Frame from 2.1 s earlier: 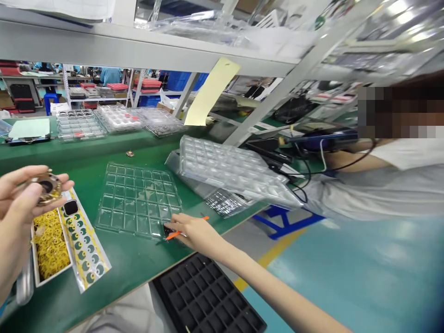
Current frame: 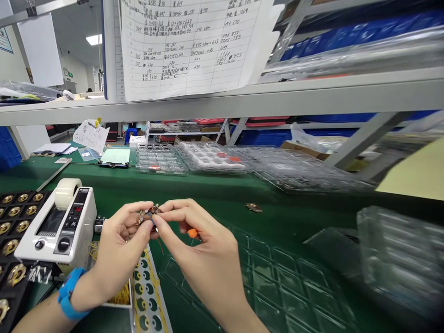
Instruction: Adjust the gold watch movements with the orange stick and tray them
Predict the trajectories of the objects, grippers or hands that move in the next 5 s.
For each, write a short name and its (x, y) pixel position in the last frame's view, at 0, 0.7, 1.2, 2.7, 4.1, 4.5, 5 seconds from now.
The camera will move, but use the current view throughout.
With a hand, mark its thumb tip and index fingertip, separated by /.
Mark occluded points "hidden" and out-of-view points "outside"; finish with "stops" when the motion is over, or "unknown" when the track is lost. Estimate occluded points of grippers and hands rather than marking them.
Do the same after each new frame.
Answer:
orange stick: (194, 234) (188, 268) (189, 265) (191, 252) (214, 233) (188, 219) (190, 221)
gold watch movement: (147, 217) (142, 217) (148, 229) (142, 229) (173, 202) (154, 219) (156, 225)
left hand: (157, 220)/(157, 208) (140, 218)/(140, 223) (154, 227)/(155, 211) (153, 228)/(150, 233) (56, 282)/(60, 297) (122, 234)/(113, 263) (149, 224)/(137, 244)
right hand: (158, 216)/(157, 228) (155, 226)/(148, 226) (159, 223)/(150, 222) (156, 219)/(168, 243) (174, 221)/(175, 219) (171, 214)/(169, 233) (171, 221)/(170, 241)

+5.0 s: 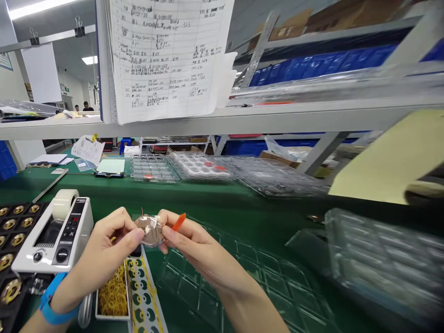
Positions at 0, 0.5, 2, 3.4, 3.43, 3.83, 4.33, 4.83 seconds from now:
orange stick: (177, 225) (178, 228) (164, 230) (151, 259) (150, 259) (150, 257) (150, 253) (205, 214)
gold watch movement: (149, 229) (149, 229) (137, 239) outside outside outside hidden hidden
gold watch movement: hidden hidden hidden hidden hidden hidden outside (17, 231)
left hand: (143, 229)/(133, 248) (146, 234)/(144, 255) (159, 255)/(158, 231) outside outside outside outside unknown
right hand: (161, 224)/(162, 244) (161, 224)/(161, 245) (147, 233)/(141, 243) (129, 253)/(138, 259) (129, 253)/(137, 260) (129, 252)/(135, 259) (130, 247)/(138, 248) (187, 194)/(168, 211)

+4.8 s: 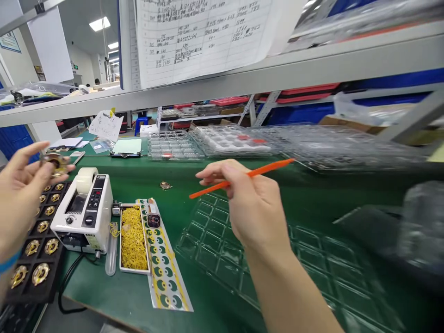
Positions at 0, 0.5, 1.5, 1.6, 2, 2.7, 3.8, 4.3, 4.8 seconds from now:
orange stick: (239, 179) (274, 209) (230, 206) (226, 210) (211, 219) (196, 215) (232, 191) outside outside
gold watch movement: (50, 202) (155, 175) (159, 185) (159, 185) (151, 187) (162, 197) (128, 170) hidden hidden
right hand: (218, 159)/(194, 180) (220, 196)/(206, 203) (193, 195)/(185, 189) (189, 197)/(178, 191) (191, 208)/(170, 202) (178, 196)/(170, 195) (204, 195)/(197, 195) outside outside

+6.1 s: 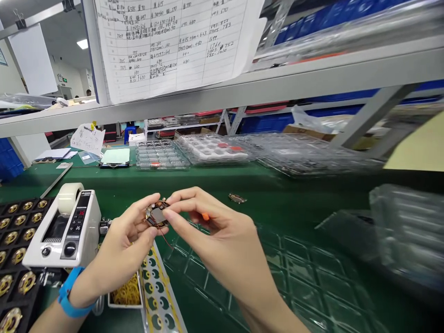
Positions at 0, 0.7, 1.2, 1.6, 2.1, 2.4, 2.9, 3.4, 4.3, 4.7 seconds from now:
orange stick: (203, 216) (178, 230) (180, 218) (195, 252) (190, 252) (190, 252) (204, 236) (182, 254) hidden hidden
gold watch movement: (157, 214) (147, 213) (151, 213) (144, 218) (147, 225) (145, 226) (141, 227) (136, 225) hidden hidden
small gray wired component: (158, 216) (147, 213) hidden hidden hidden hidden hidden hidden hidden hidden
left hand: (160, 228)/(165, 196) (158, 213)/(155, 203) (153, 218)/(157, 219) (155, 223)/(140, 221) (150, 227)/(156, 215) (148, 228)/(158, 216) (147, 220)/(143, 220) (151, 229)/(141, 226) (67, 283)/(84, 292) (53, 282)/(51, 302)
right hand: (168, 210)/(168, 223) (160, 211)/(159, 218) (161, 210)/(161, 221) (157, 224)/(147, 225) (158, 225)/(151, 226) (156, 223)/(151, 226) (170, 213)/(163, 217) (150, 222)/(159, 243) unknown

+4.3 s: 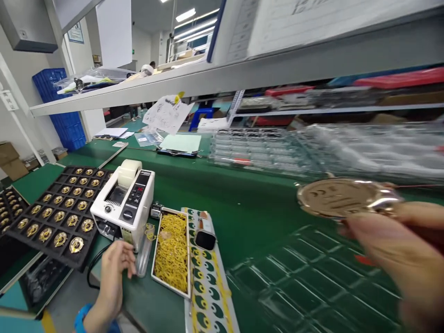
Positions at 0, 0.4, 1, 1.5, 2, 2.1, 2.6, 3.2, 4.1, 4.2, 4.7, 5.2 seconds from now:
orange stick: hidden hidden (351, 232) (345, 231) (350, 231) (349, 231) (353, 229) (314, 222) (214, 179) (210, 177) outside hidden
gold watch movement: hidden hidden (274, 217) (269, 228) (268, 229) (268, 229) (266, 222) (243, 227) (43, 203) (45, 200) hidden hidden
gold watch movement: hidden hidden hidden hidden hidden hidden hidden hidden hidden hidden (68, 165) (225, 184)
left hand: (125, 237)/(136, 251) (114, 231)/(111, 244) (245, 227)/(224, 250) (258, 224)/(235, 240) (256, 224)/(235, 241) (255, 223)/(234, 241) (227, 211)/(204, 221) (280, 256)/(305, 226) (52, 200)/(51, 197) (53, 193)/(51, 190) (75, 161)/(76, 161) (220, 175)/(234, 162)

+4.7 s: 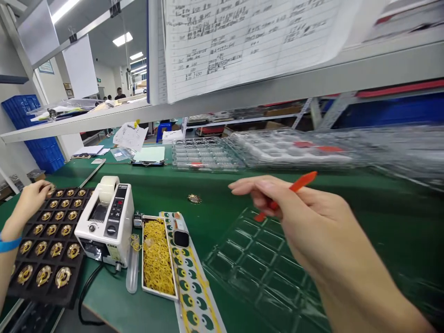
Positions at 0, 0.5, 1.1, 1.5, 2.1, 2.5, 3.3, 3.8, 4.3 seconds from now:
orange stick: (287, 193) (405, 277) (256, 241) (200, 242) (253, 237) (210, 239) (221, 237) (236, 228) (192, 219)
gold watch movement: (50, 191) (175, 193) (175, 192) (166, 190) (182, 198) (181, 195) (181, 208) (198, 217) (154, 183)
left hand: (56, 187)/(58, 187) (171, 187)/(178, 176) (170, 189)/(177, 174) (158, 183)/(166, 176) (172, 189)/(179, 182) (176, 191)/(179, 181) (195, 204)/(187, 200) (204, 225)/(218, 203) (166, 193)/(160, 173)
right hand: (250, 180)/(236, 196) (354, 246)/(264, 242) (222, 226)/(204, 222) (207, 248)/(175, 235) (220, 217)/(207, 214) (204, 230)/(182, 218) (212, 215)/(201, 222) (213, 210)/(206, 215) (178, 220)/(186, 230)

